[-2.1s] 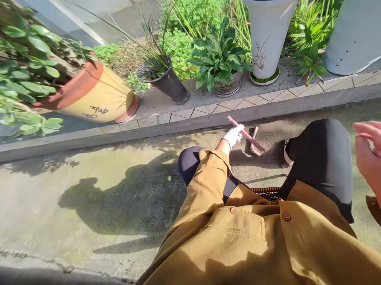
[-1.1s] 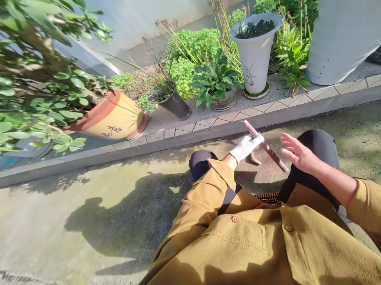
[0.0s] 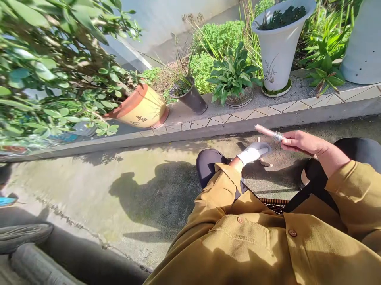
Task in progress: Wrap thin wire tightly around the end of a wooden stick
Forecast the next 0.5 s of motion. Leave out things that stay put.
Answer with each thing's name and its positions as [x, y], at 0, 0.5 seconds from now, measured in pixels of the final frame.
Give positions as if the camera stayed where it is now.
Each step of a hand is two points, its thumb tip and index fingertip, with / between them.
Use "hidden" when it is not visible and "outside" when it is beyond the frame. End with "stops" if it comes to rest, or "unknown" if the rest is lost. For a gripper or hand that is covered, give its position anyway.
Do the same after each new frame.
reddish-brown wooden stick with wire wrapping: [285, 141] [282, 167]
right hand: [277, 144]/[283, 151] [282, 170]/[288, 166]

